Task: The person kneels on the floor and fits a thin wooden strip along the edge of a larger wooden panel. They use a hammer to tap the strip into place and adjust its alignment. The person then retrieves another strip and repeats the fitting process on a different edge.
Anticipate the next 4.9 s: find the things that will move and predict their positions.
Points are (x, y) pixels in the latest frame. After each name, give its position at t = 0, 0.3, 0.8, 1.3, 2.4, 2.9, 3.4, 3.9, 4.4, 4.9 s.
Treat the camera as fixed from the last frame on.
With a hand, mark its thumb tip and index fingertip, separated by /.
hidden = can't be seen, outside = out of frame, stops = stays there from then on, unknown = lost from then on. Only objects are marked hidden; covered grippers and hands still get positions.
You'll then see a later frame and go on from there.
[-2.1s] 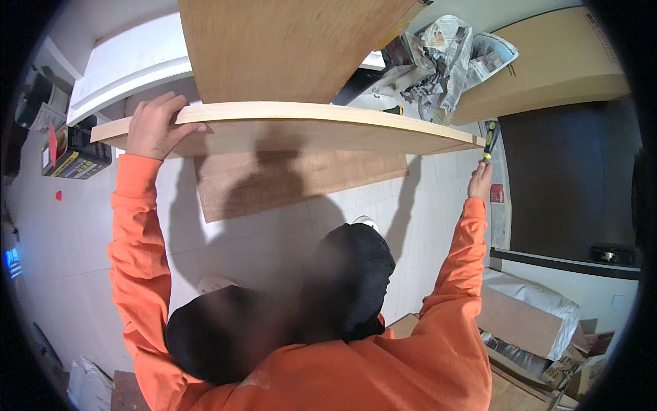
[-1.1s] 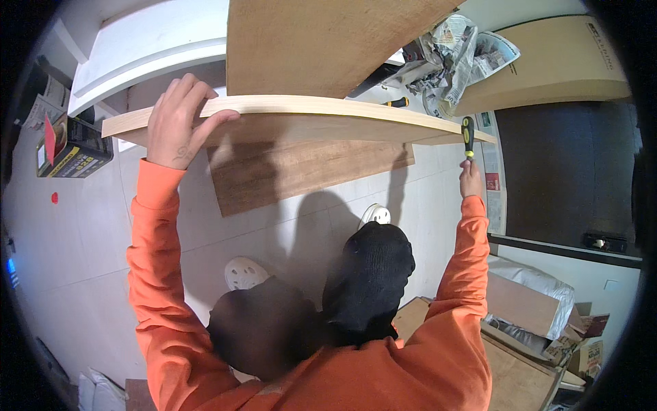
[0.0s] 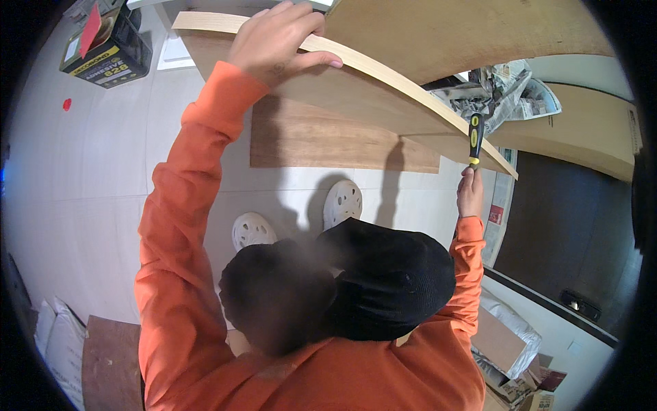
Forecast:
metal file with black and yellow handle: (474, 162) (474, 151) (445, 124) (396, 87) (236, 23) (276, 34) (308, 23) (297, 25) (287, 17) (234, 30)
large wooden panel with pale edge strip: (359, 95) (353, 90) (339, 83) (331, 79) (330, 96) (354, 87) (388, 107) (386, 105) (334, 87) (331, 95)
left hand: (340, 60)/(311, 37) (304, 22)/(296, 17) (255, 0)/outside (187, 5)/(203, 18) (162, 26)/(201, 4) (159, 25)/(197, 11) (368, 116)/(369, 102) (291, 15)/(276, 29) (156, 40)/(189, 17) (163, 39)/(190, 21)
right hand: (473, 169)/(465, 175) (464, 159)/(458, 164) (435, 134)/(430, 139) (398, 99)/(395, 101) (241, 32)/(258, 33) (284, 51)/(297, 52) (323, 55)/(331, 43) (323, 57)/(326, 46) (291, 35)/(308, 39) (242, 40)/(261, 45)

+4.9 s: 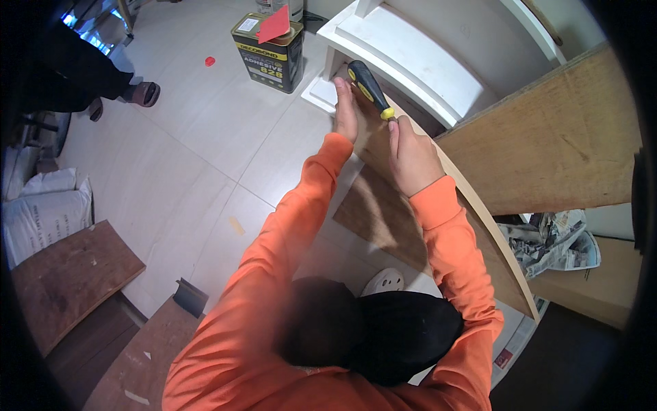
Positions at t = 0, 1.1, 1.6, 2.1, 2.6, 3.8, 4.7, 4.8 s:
metal file with black and yellow handle: (388, 114) (393, 106) (446, 183) (482, 240) (496, 281) (523, 327) (483, 344) (459, 338)
large wooden panel with pale edge strip: (426, 195) (428, 192) (445, 196) (461, 212) (463, 219) (478, 256) (470, 240) (474, 242)
left hand: (329, 80)/(349, 77) (330, 79)/(346, 75) (367, 76)/(358, 78) (430, 126)/(416, 121) (418, 127)/(405, 124) (437, 207)/(440, 187) (447, 212)/(456, 186) (462, 234)/(473, 209)
right hand: (391, 125)/(400, 135) (399, 113)/(408, 121) (442, 193)/(444, 199) (466, 248)/(463, 254) (485, 288)/(481, 291) (511, 329)/(506, 331) (477, 340)/(480, 341) (450, 336)/(454, 338)

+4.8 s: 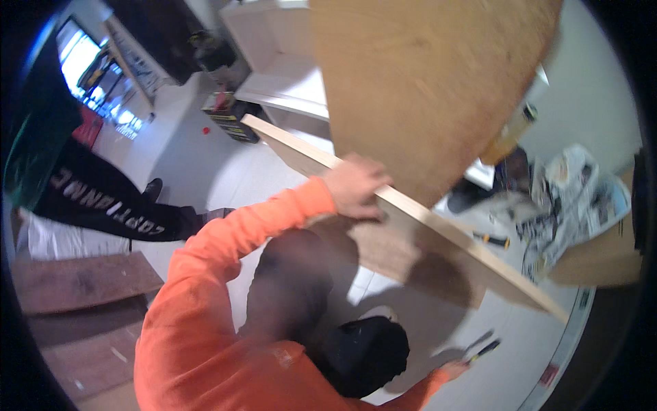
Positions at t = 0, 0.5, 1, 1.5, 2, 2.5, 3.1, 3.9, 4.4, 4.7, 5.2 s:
metal file with black and yellow handle: (471, 361) (458, 350) (449, 352) (441, 354) stops
claw hammer with wooden handle: hidden (148, 98) (148, 98) (223, 96) (557, 336) (556, 355) (556, 349) (557, 350) (555, 348) (554, 344) (545, 339)
large wooden panel with pale edge strip: (400, 221) (396, 205) (373, 196) (390, 198) (432, 245) (459, 252) (461, 250) (464, 252) (457, 248) (451, 245) (438, 237)
left hand: (378, 213)/(384, 185) (434, 235)/(435, 208) (442, 232)/(443, 210) (438, 239)/(442, 216) (432, 236)/(437, 209) (428, 233)/(422, 208) (427, 236)/(422, 211) (428, 236)/(422, 211) (428, 235)/(423, 211) (432, 236)/(427, 212) (429, 235)/(431, 210)
right hand: (463, 360)/(471, 363) (469, 342)/(475, 344) (366, 172)/(368, 161) (200, 86)/(209, 90) (577, 306)/(587, 309) (564, 338)/(556, 342) (564, 331)/(558, 338) (566, 331)/(562, 336) (561, 332)/(559, 336) (560, 329)/(557, 333) (552, 323)/(551, 327)

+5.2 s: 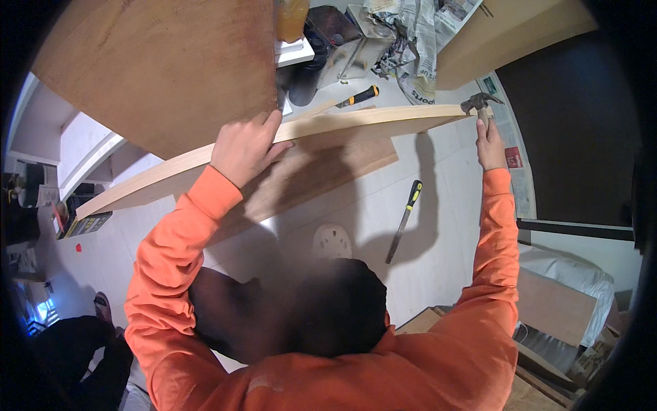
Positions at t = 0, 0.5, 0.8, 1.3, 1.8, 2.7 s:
claw hammer with wooden handle: (488, 139) (483, 142) (472, 148) (448, 148) (416, 152) (298, 163)
large wooden panel with pale edge strip: (298, 139) (282, 140) (276, 145) (260, 149) (237, 158) (192, 180)
left hand: (289, 145)/(270, 123) (224, 161)/(193, 148) (191, 175)/(163, 164) (192, 174)/(162, 164) (192, 183)/(165, 164) (185, 176)/(168, 166)
right hand: (479, 120)/(481, 124) (475, 120)/(475, 127) (460, 126)/(463, 132) (435, 131)/(437, 121) (399, 135)/(405, 139) (272, 153)/(285, 141)

